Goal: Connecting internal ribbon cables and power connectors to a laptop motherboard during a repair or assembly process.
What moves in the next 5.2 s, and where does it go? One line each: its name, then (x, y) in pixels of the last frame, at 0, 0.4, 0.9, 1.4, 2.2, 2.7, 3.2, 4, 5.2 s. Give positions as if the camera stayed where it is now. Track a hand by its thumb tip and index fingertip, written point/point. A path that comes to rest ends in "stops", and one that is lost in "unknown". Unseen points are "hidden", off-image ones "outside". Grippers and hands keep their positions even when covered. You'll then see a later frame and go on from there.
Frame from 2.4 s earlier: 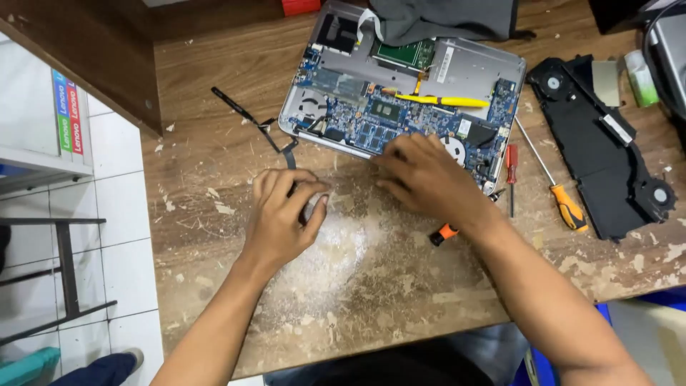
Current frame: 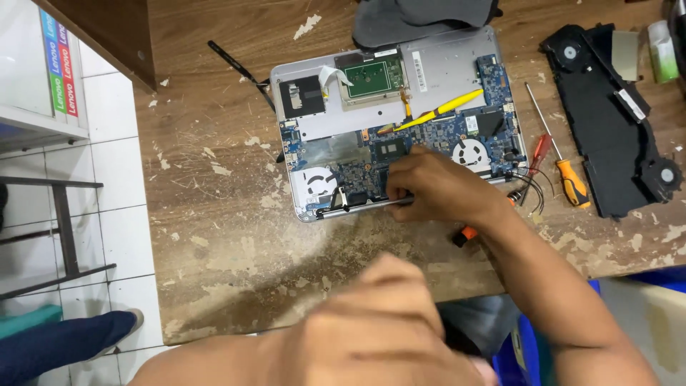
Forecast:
opened silver laptop with motherboard: (397, 123) (398, 128) (395, 128) (409, 111) (412, 115) (403, 117) (389, 123) (386, 127) (391, 122)
black flat ribbon cable: (266, 92) (271, 100) (276, 107) (279, 113) (262, 108) (256, 100) (289, 137) (255, 140) (253, 128)
yellow-handled brush: (437, 112) (437, 112) (437, 112) (437, 112) (437, 112) (437, 112) (437, 112) (384, 138) (415, 151)
right hand: (395, 209)/(400, 205) (387, 219)/(399, 209) (389, 215)/(402, 207) (404, 198)/(415, 196) (405, 208)/(422, 195) (378, 209)/(399, 197) (351, 211)/(379, 202) (393, 137)/(396, 137) (399, 161)/(400, 161)

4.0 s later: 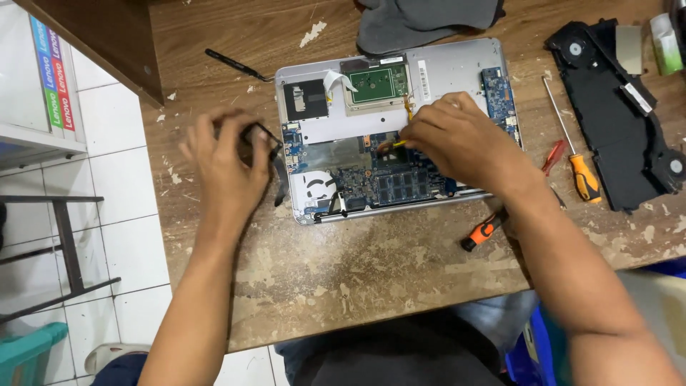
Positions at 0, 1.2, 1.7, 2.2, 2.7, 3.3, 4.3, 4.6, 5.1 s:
opened silver laptop with motherboard: (399, 131) (403, 126) (403, 127) (401, 134) (397, 149) stops
yellow-handled brush: (399, 143) (432, 154) (412, 156) (416, 164) (407, 165) (403, 170) (409, 171) (411, 170) (404, 180)
left hand: (264, 135)/(258, 122) (396, 209)/(390, 147) (399, 213)/(388, 138) (395, 223)/(386, 145) (387, 236)/(381, 151) (394, 227)/(382, 165) (385, 210)/(380, 171) stops
right hand: (406, 140)/(409, 141) (413, 164)/(415, 164) (412, 159)/(410, 159) (416, 163)/(414, 164) (408, 164)/(410, 165) (404, 169)/(404, 171) (409, 168)/(408, 167) (411, 169)/(409, 169) (404, 177)/(402, 179)

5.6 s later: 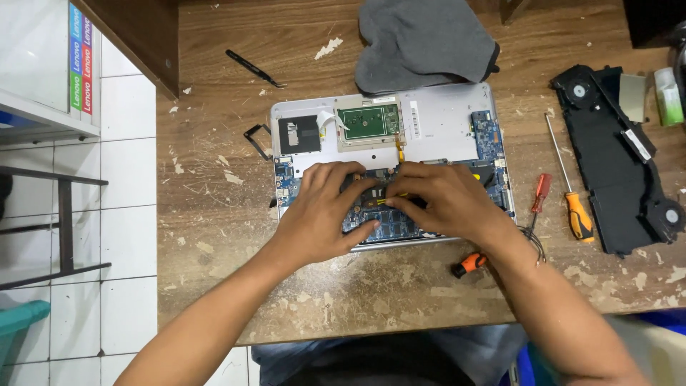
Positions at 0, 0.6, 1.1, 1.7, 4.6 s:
yellow-handled brush: (388, 200) (407, 194) (406, 199) (407, 199) (439, 176)
right hand: (392, 199)/(390, 199) (407, 195)/(406, 195) (405, 199)/(404, 200) (408, 199)/(406, 199) outside

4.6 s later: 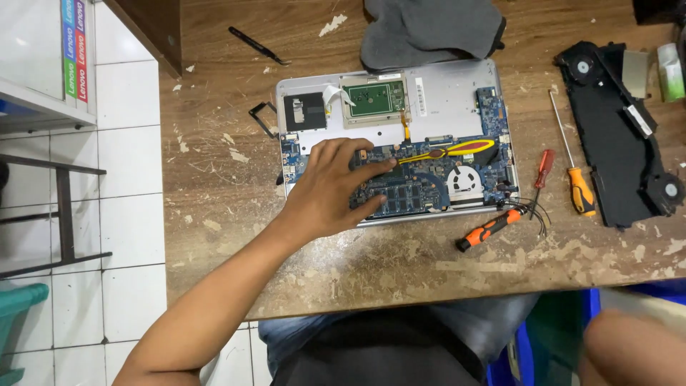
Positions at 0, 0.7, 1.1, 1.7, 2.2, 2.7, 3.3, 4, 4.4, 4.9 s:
yellow-handled brush: (445, 152) (418, 162) (405, 163) (414, 162) (415, 166) (413, 172) stops
left hand: (381, 199)/(389, 168) (380, 202)/(387, 158) (380, 201)/(382, 151) (380, 201)/(384, 154) stops
right hand: (531, 333)/(557, 332) (432, 165)/(430, 163) (418, 166)/(420, 168) (425, 162)/(425, 166) (425, 166)/(427, 170) (421, 172)/(424, 175) stops

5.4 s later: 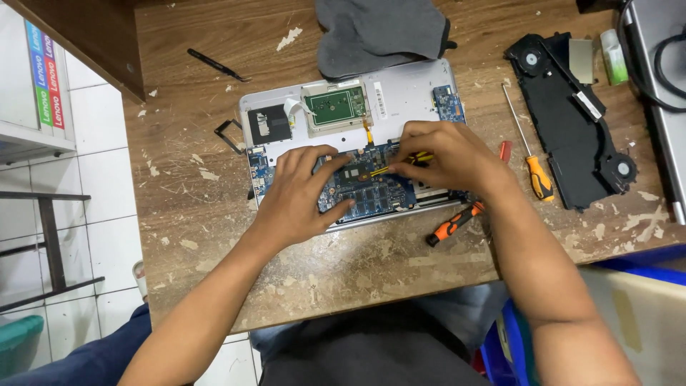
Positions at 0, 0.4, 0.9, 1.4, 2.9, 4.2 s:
yellow-handled brush: (394, 166) (398, 161) (407, 152) (389, 159) (385, 156) (337, 177)
left hand: (349, 203)/(349, 161) (349, 203)/(348, 162) (349, 206)/(349, 161) (346, 208)/(350, 155) (318, 178)/(313, 177) (271, 180)/(265, 183)
right hand: (394, 170)/(399, 168) (398, 165)/(403, 165) (406, 153)/(408, 151) (388, 162)/(394, 160) (384, 157)/(388, 155) (342, 173)/(351, 177)

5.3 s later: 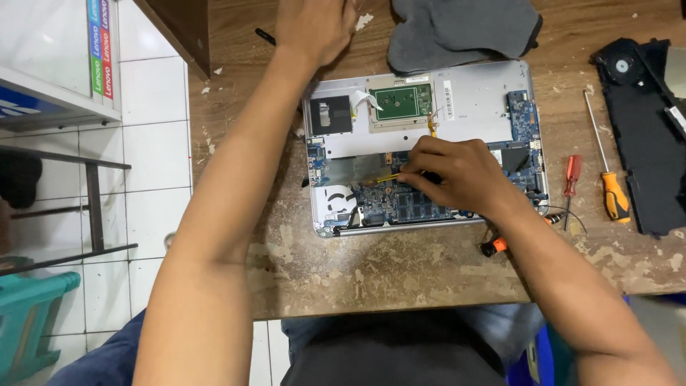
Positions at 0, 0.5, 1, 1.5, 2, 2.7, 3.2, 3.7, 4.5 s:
yellow-handled brush: (394, 177) (393, 177) (390, 176) (399, 174) (386, 175) (388, 174) (377, 176) (355, 182) (364, 179)
right hand: (400, 174)/(407, 172) (400, 175)/(409, 178) (399, 174)/(409, 177) (402, 174)/(409, 174) (395, 175)/(402, 170) (392, 175)/(402, 171) (385, 176)/(389, 171) (368, 177)/(373, 177) (372, 175)/(377, 175)

